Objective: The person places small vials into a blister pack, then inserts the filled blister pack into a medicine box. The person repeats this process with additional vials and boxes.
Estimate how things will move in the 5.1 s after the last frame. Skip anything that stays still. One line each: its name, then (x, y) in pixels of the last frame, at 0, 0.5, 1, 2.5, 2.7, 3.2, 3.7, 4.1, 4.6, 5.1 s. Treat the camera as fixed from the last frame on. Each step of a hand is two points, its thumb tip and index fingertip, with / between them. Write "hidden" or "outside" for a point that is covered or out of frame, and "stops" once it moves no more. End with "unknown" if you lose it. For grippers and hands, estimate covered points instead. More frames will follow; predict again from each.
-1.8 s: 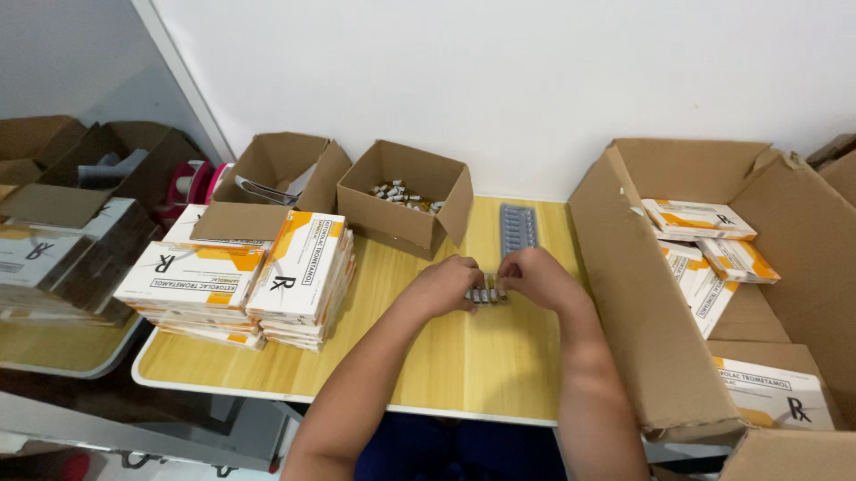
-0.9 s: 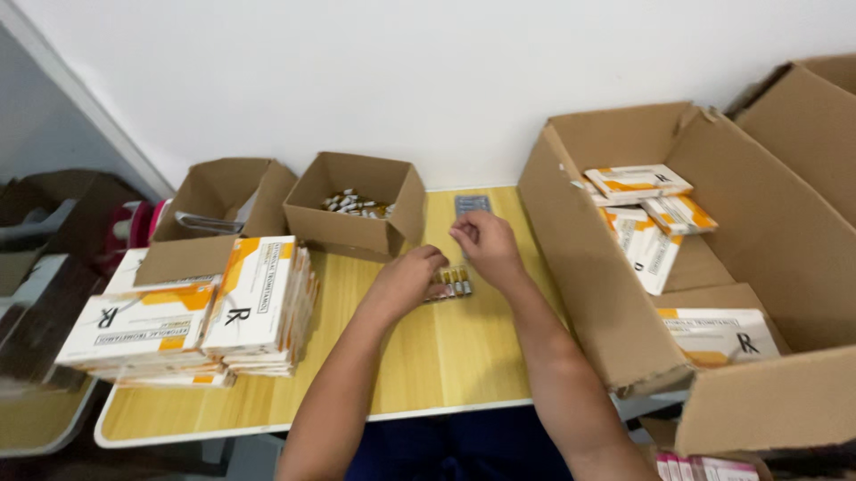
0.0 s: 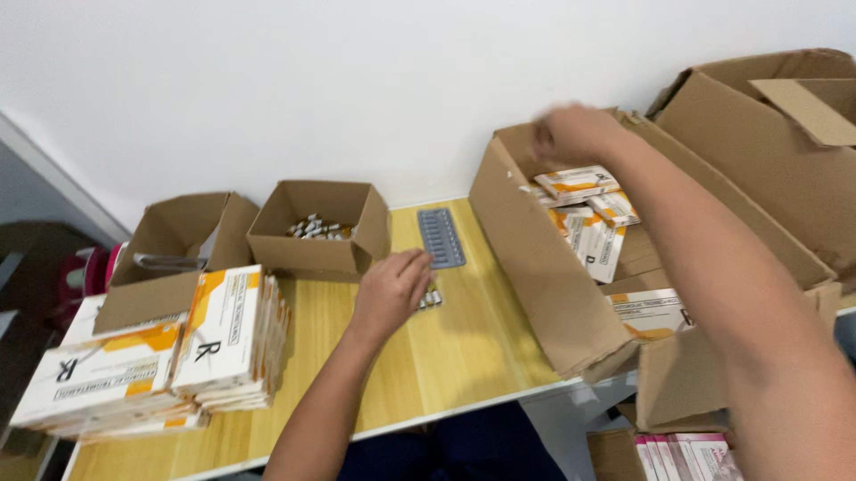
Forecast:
blister pack filled with vials: (427, 298) (427, 298) (427, 298) (411, 294) (416, 286) (413, 288) (416, 290) (424, 257) (433, 248) (423, 272)
white and orange medicine box: (593, 243) (598, 248) (619, 216) (352, 359) (359, 340) stops
folded paper leaflet: hidden hidden hidden hidden hidden hidden (186, 243) (327, 182) (384, 248) (409, 250)
left hand: (430, 274)/(427, 257) (604, 311)/(614, 263) (609, 308)/(610, 260) (378, 383)/(375, 314) (401, 351)/(389, 290) (153, 246)/(152, 242) (147, 234)/(151, 236) (293, 211)/(293, 188) (357, 256)/(354, 252) (357, 249)/(376, 262)
right hand: (542, 146)/(539, 141) (576, 242)/(592, 231) (612, 170)/(622, 167) (420, 323)/(413, 274) (420, 317)/(423, 269) (409, 300)/(410, 266) (425, 314)/(416, 270) (436, 281)/(431, 237) (438, 272)/(433, 224) (420, 283)/(401, 249)

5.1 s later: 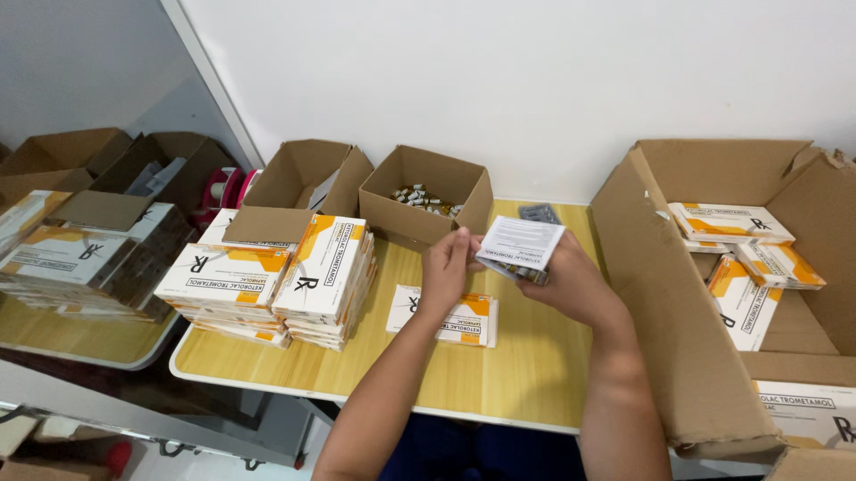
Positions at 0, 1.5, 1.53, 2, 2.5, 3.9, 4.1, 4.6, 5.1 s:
blister pack filled with vials: (527, 273) hidden hidden hidden (530, 300) (554, 311) stops
white and orange medicine box: (444, 315) (445, 315) (445, 316) (457, 313) (453, 302) (452, 306) (452, 305) (450, 293) (449, 293)
folded paper leaflet: (519, 246) (515, 261) (515, 262) (517, 266) (527, 277) (522, 296) stops
left hand: (466, 230)/(479, 248) (486, 327)/(474, 270) (482, 336)/(474, 276) (496, 343)/(503, 326) (491, 327)/(500, 325) (482, 326)/(488, 284) (483, 324)/(487, 275) (474, 321)/(491, 268) (474, 322)/(499, 275)
right hand: (521, 283)/(512, 243) (525, 287)/(523, 255) (527, 288)/(524, 256) (533, 294)/(527, 259) (538, 313)/(540, 275) (527, 308)/(530, 300) (528, 308)/(531, 300) (521, 304)/(521, 299) (523, 295)/(522, 290)

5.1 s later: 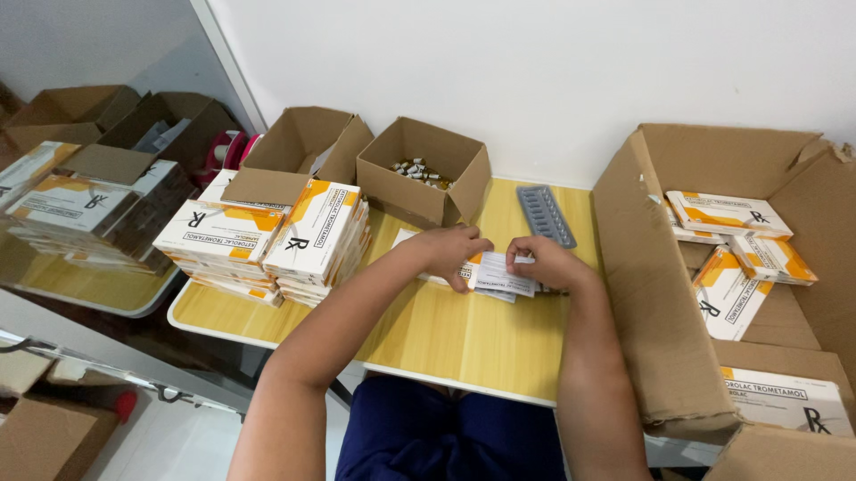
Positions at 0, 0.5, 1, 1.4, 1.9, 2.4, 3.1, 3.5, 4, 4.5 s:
blister pack filled with vials: (539, 285) (524, 282) (510, 279) hidden hidden hidden hidden hidden hidden hidden
white and orange medicine box: (436, 263) (439, 264) (447, 266) (471, 246) (505, 225) (494, 229) (496, 232) stops
left hand: (461, 294)/(488, 250) (467, 293)/(487, 244) (477, 299)/(487, 232) (496, 273)/(482, 202) (527, 253)/(485, 184) (516, 246)/(472, 190) (513, 242)/(477, 188) (513, 247)/(477, 189) (516, 246)/(472, 185) (522, 247)/(470, 190)
right hand: (511, 271)/(511, 267) (496, 263)/(499, 248) (522, 261)/(521, 250) (502, 232)/(502, 215) (525, 211)/(530, 202) (511, 216)/(508, 212) (507, 221)/(506, 212) (506, 223)/(505, 215) (507, 222)/(508, 215) (511, 219)/(516, 216)

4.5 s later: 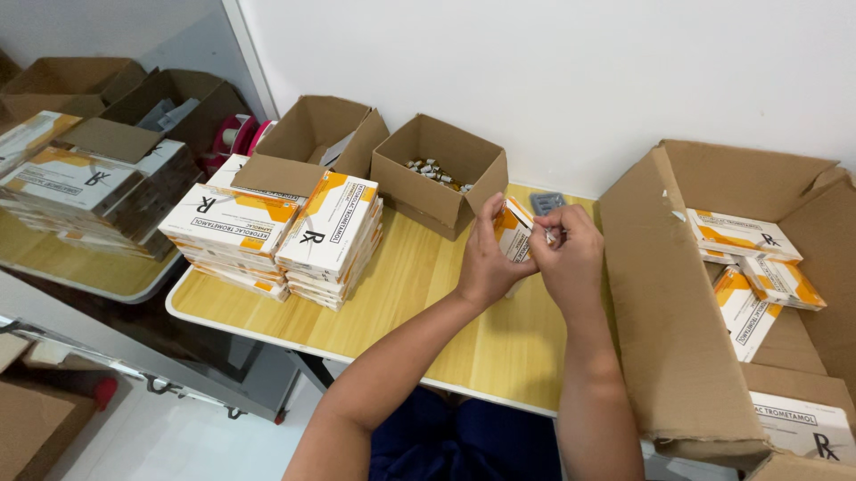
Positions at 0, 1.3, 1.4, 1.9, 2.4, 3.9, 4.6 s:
white and orange medicine box: (515, 237) (340, 200) (337, 216) (347, 208) (337, 214) stops
gray stack of empty blister trays: (548, 207) (548, 207) (548, 207) (556, 215) (562, 219) (575, 200) (569, 199)
left hand: (544, 257)/(496, 195) (352, 249)/(328, 215) (341, 248)/(316, 216) (367, 252)/(342, 207) (556, 222)/(541, 233) (571, 223)/(563, 188) (565, 221)/(559, 192)
right hand: (537, 228)/(543, 225) (462, 228)/(464, 203) (447, 235)/(451, 209) (547, 231)/(558, 218) (549, 234)/(559, 228) (584, 208)/(579, 203) (575, 213)/(572, 215)

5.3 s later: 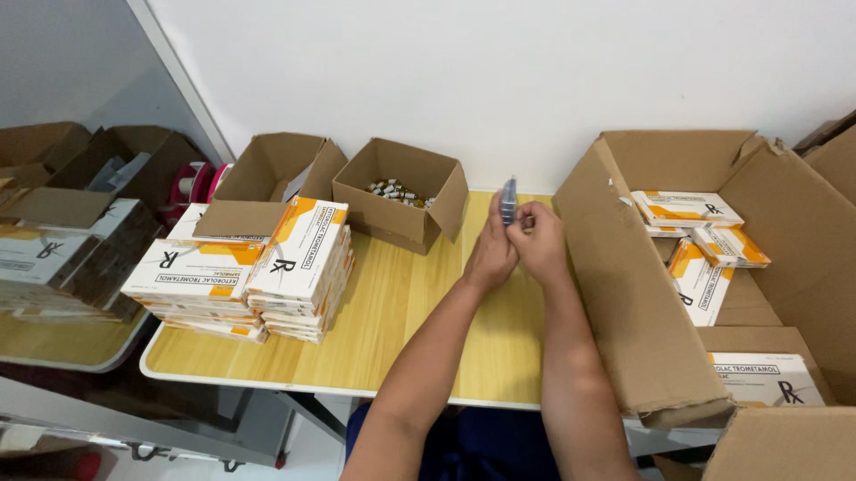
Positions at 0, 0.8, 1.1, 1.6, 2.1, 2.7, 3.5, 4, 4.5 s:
gray stack of empty blister trays: (508, 203) (479, 196) (503, 206) (504, 206) (484, 199) (525, 219) stops
clear plastic blister tray: hidden hidden hidden hidden (535, 209) (570, 194) (428, 296) (465, 294) (465, 294)
small cardboard box of vials: (400, 194) (400, 194) (400, 194) (400, 194) (400, 194) (400, 194) (400, 194) (395, 176) (400, 160)
left hand: (520, 231)/(499, 188) (498, 214)/(478, 184) (512, 220)/(493, 185) (508, 222)/(499, 183) (491, 214)/(478, 181) (498, 229)/(492, 212) (410, 240)/(403, 213) (422, 219)/(426, 185) (399, 185)/(398, 167)
right hand: (517, 222)/(521, 215) (536, 201)/(534, 203) (513, 208)/(513, 208) (513, 210)/(513, 211) (554, 200)/(551, 199) (606, 196)/(602, 195) (432, 310)/(430, 306) (431, 188)/(436, 182) (414, 180)/(409, 181)

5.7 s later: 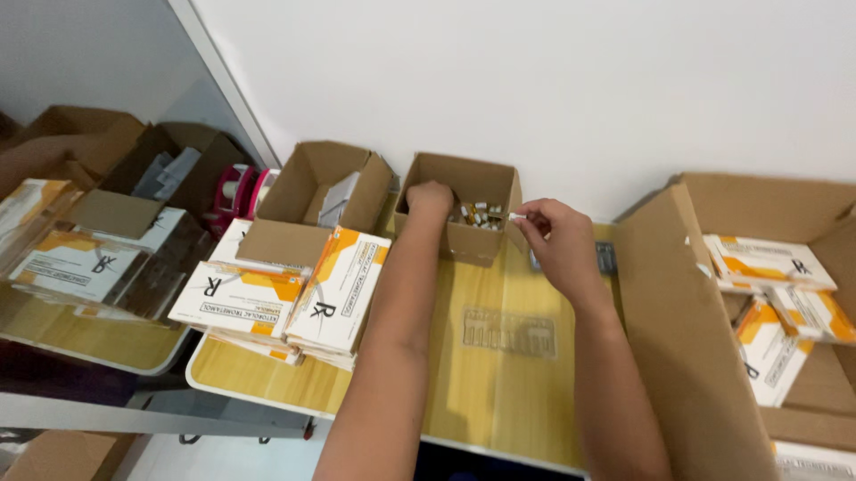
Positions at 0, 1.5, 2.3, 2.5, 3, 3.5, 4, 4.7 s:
small amber vial with white label: (518, 216) (465, 342) stops
small amber vial with white label: hidden (463, 291) (466, 313) (476, 339) stops
left hand: (444, 198)/(441, 199) (463, 305)/(463, 299) (462, 328)/(459, 313) (463, 335)/(468, 322) (464, 330)/(468, 319) (463, 288)/(464, 277) (463, 205)/(459, 200) (456, 205)/(452, 203)
right hand: (517, 220)/(522, 212) (455, 365)/(465, 362) (495, 327)/(490, 324) (486, 338)/(477, 337) (472, 354)/(473, 344) (481, 299)/(484, 293) (462, 213)/(465, 216) (465, 191)/(466, 192)

